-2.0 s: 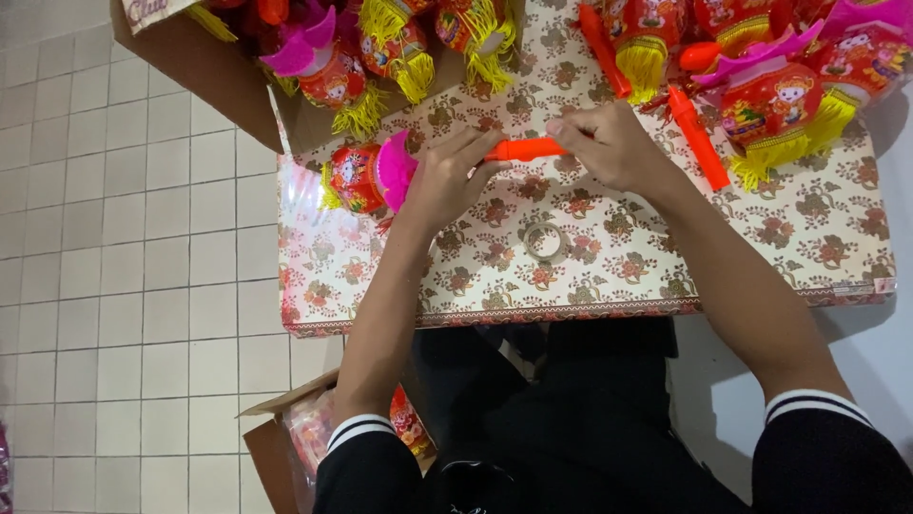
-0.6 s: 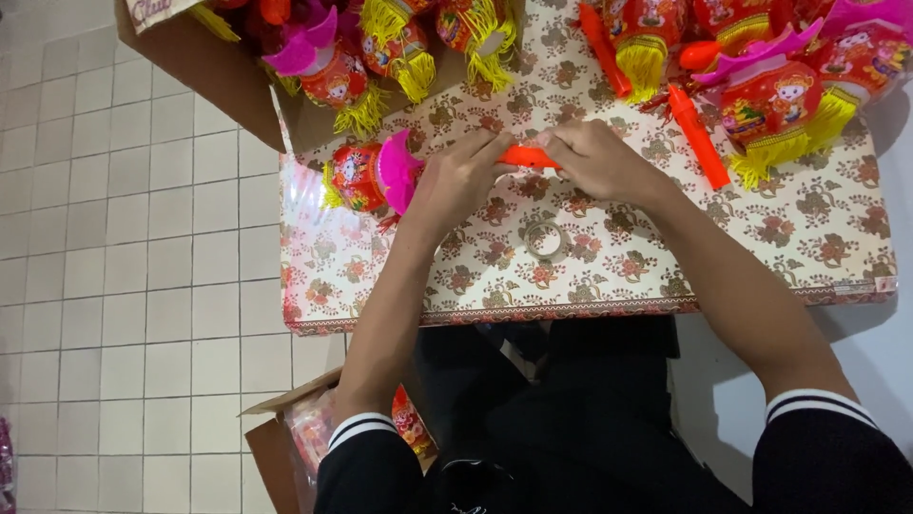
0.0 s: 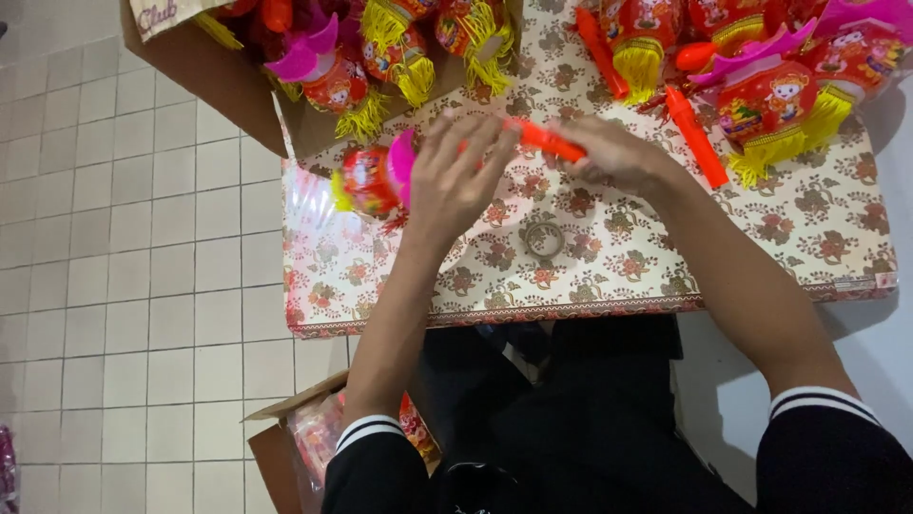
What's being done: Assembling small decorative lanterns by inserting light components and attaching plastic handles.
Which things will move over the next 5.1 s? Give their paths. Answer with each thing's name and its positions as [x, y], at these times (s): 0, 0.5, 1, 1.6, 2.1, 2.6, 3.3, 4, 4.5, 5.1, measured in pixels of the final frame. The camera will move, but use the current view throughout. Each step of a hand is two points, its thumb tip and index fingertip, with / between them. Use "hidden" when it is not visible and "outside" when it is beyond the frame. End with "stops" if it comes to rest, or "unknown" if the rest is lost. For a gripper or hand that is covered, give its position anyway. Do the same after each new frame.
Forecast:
red lantern with pink top and yellow fringe: [375, 178] [460, 133] [472, 119] [476, 126] [440, 107] [437, 118] [404, 133] stops
orange plastic lantern handle: [553, 143] [580, 84] [569, 86] [571, 90] [560, 95] [556, 111] [527, 153] stops
left hand: [505, 146]/[511, 129] [491, 161]/[429, 95] [453, 133]/[440, 93] [459, 145]/[444, 94] [462, 130]/[414, 85] [441, 134]/[406, 85] [519, 167]/[513, 141] [520, 160]/[511, 138] [521, 162]/[515, 139] [521, 163]/[518, 138]
right hand: [547, 127]/[550, 176] [595, 68]/[552, 86] [578, 103]/[549, 84] [578, 106]/[560, 125] [563, 108]/[545, 111] [561, 108]/[574, 140] [527, 152]/[529, 147] [530, 146]/[530, 140] [520, 155]/[518, 135] [524, 160]/[520, 146]

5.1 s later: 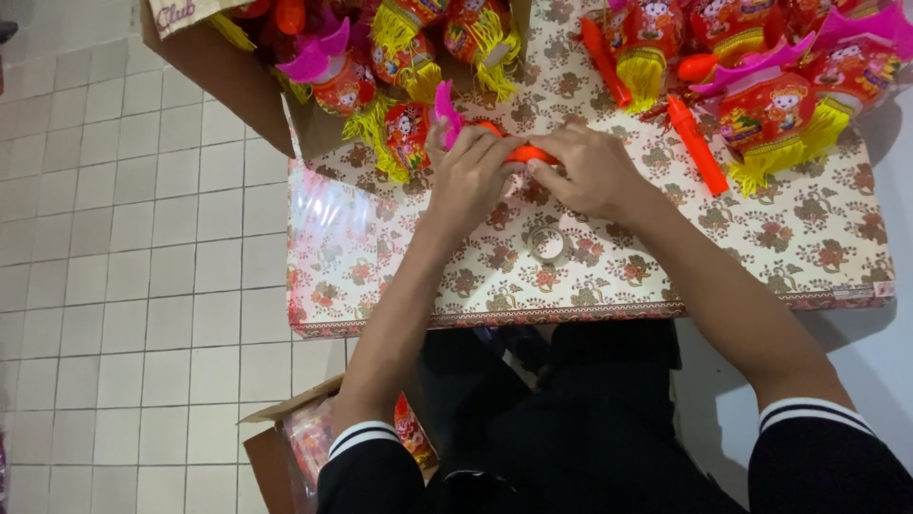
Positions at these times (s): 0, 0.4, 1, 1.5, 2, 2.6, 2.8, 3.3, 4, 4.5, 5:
orange plastic lantern handle: [538, 154] [542, 159] [543, 160] [544, 156] [541, 156] [558, 160] [573, 212] [600, 218] [587, 222] [599, 206] [587, 170]
left hand: [527, 165]/[524, 140] [528, 167]/[525, 144] [525, 165]/[520, 145] [523, 160]/[516, 144] [514, 156]/[508, 147] [508, 141]/[504, 134] [502, 147]/[497, 141] [514, 149]/[508, 139] [516, 150]/[508, 142] [520, 151]/[510, 140] [534, 162]/[526, 147]
right hand: [529, 163]/[525, 150] [537, 174]/[542, 153] [528, 174]/[532, 148] [527, 166]/[527, 147] [525, 168]/[524, 147] [531, 173]/[526, 157] [557, 234]/[538, 226] [570, 245]/[546, 233] [569, 232]/[576, 225] [593, 241]/[554, 230] [589, 181]/[575, 155]

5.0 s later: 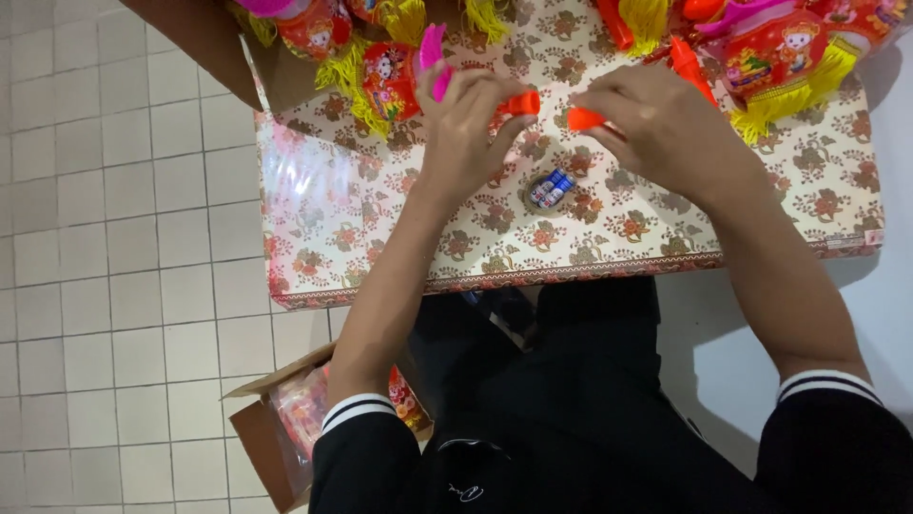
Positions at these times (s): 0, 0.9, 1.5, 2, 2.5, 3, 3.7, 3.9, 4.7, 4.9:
orange plastic lantern handle: [592, 119] [551, 108] [554, 101] [559, 104] [559, 103] [559, 100] [555, 108] [549, 112] [553, 104] [555, 104]
right hand: [593, 131]/[580, 102] [539, 129]/[533, 93] [543, 115]/[547, 86] [551, 126]/[554, 97] [538, 105]/[545, 92] [539, 106]/[548, 84] [546, 128]/[550, 100] [545, 132]/[551, 103] [538, 107]/[547, 89] [536, 110]/[547, 91]

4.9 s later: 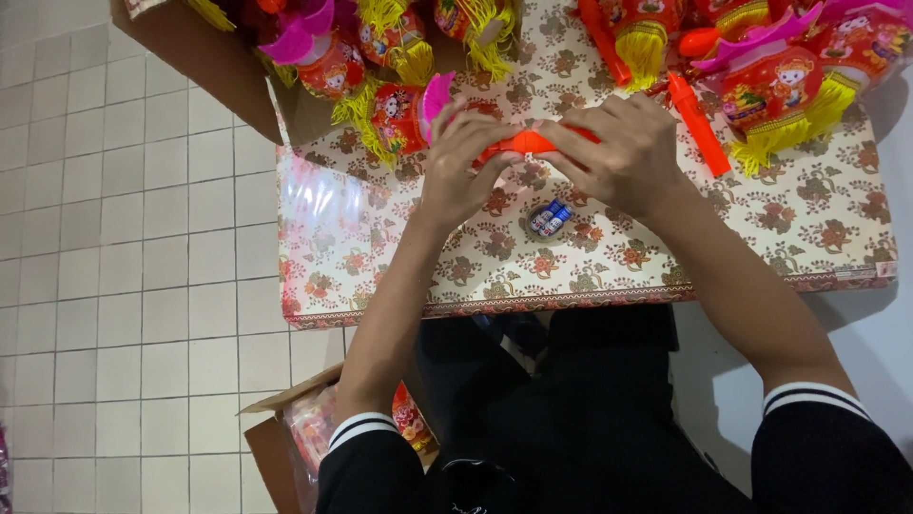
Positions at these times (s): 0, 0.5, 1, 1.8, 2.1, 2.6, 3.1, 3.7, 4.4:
right hand: [532, 145]/[542, 127] [542, 162]/[547, 136] [544, 164]/[550, 141] [538, 137]/[541, 118] [539, 142]/[540, 123] [539, 142]/[542, 122] [543, 158]/[540, 128] [549, 138]/[546, 106] [549, 140]/[554, 163]

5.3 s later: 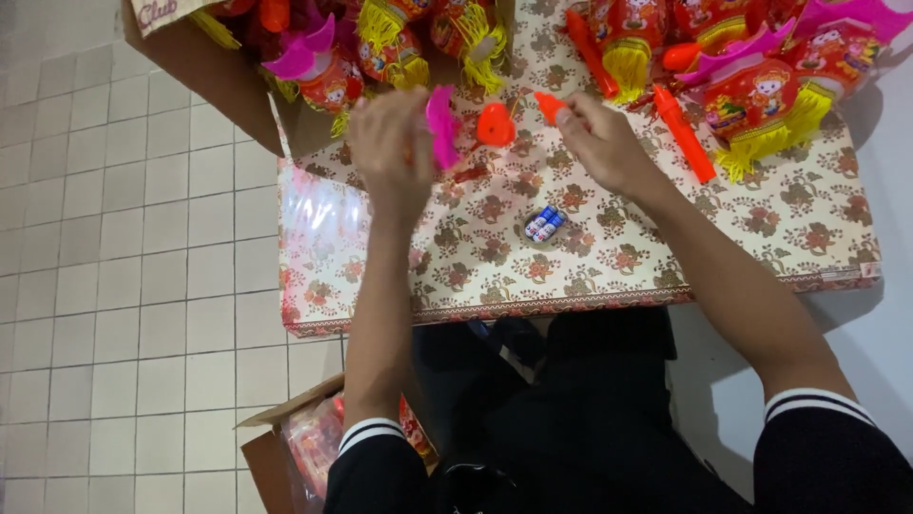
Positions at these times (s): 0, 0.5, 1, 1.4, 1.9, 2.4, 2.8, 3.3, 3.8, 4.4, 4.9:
red lantern with pink top and yellow fringe: [418, 131] [435, 120] [480, 122] [496, 131] [476, 117] [474, 117] [468, 113] [483, 119] [457, 119] [453, 112] [477, 121]
left hand: [416, 114]/[423, 91] [457, 149]/[421, 97] [472, 127]/[459, 94] [509, 148]/[464, 101] [478, 148]/[452, 94] [494, 161]/[452, 113] [482, 160]/[436, 119] [495, 160]/[458, 115] [465, 167]/[442, 105] [440, 138]/[437, 98] [497, 166]/[459, 107]
right hand: [557, 115]/[557, 131] [553, 119]/[551, 91] [549, 112]/[554, 86] [560, 117]/[556, 115] [520, 169]/[523, 141] [521, 162]/[534, 148] [529, 159]/[536, 148] [527, 156]/[535, 147] [540, 150]/[546, 145] [525, 183]/[519, 181] [510, 173]/[507, 159]

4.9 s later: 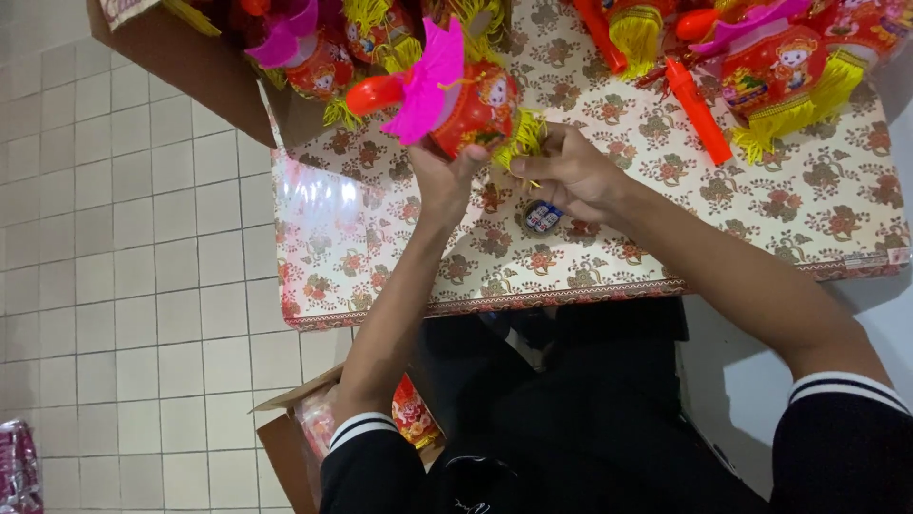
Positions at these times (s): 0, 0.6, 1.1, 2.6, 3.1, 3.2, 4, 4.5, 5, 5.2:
red lantern with pink top and yellow fringe: [468, 106] [477, 117] [423, 98] [465, 109] [444, 110] [455, 111] [475, 163] [626, 30] outside outside
orange plastic lantern handle: hidden hidden hidden hidden hidden hidden [559, 126] outside outside outside
left hand: [490, 154]/[450, 90] [467, 160]/[450, 98] [432, 115]/[384, 100] [455, 147]/[434, 111] [435, 144]/[423, 93] [450, 156]/[430, 90] [446, 142]/[488, 72] [612, 32]/outside outside outside
right hand: [504, 162]/[501, 146] [534, 131]/[527, 115] [515, 170]/[514, 155] [520, 142]/[511, 99] [523, 137]/[518, 126] [524, 137]/[521, 127] [523, 137]/[506, 112] [703, 21]/outside outside outside

